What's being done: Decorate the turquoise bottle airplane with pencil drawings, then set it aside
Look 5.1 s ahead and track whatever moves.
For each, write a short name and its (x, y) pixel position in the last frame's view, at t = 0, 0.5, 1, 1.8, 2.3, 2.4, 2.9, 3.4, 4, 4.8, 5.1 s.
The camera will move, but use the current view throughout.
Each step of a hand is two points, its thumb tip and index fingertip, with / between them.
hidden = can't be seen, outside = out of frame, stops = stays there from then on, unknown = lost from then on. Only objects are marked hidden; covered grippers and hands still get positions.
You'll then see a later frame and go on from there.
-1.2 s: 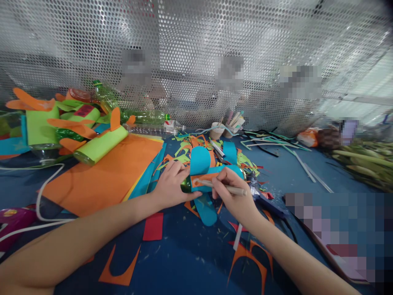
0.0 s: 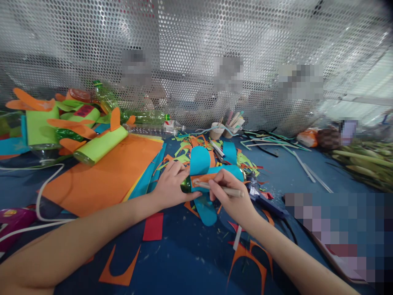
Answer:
left hand: (202, 193)/(194, 173) (202, 193)/(192, 176) (202, 194)/(192, 175) (202, 194)/(191, 177) (203, 193)/(190, 176) (203, 193)/(190, 176) (202, 192)/(192, 174) (201, 190)/(189, 176) (202, 194)/(189, 180) stops

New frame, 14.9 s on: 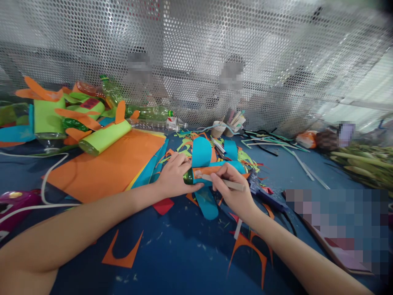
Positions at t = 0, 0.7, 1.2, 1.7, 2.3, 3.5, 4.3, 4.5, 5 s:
grey drawing pencil: (222, 182) (223, 182) (224, 182) (224, 181) (225, 181) (222, 182) (225, 196) (245, 188) (240, 172)
right hand: (212, 174)/(220, 182) (213, 173)/(220, 182) (214, 173)/(221, 182) (215, 173)/(222, 182) (215, 172)/(223, 181) (213, 174)/(220, 182) (212, 186)/(216, 187) (229, 175)/(231, 175) (227, 161)/(235, 170)

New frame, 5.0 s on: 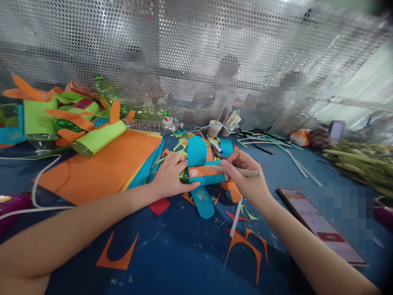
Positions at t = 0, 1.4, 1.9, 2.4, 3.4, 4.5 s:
grey drawing pencil: (235, 170) (225, 173) stops
right hand: (222, 160)/(230, 168) (213, 164)/(222, 171) stops

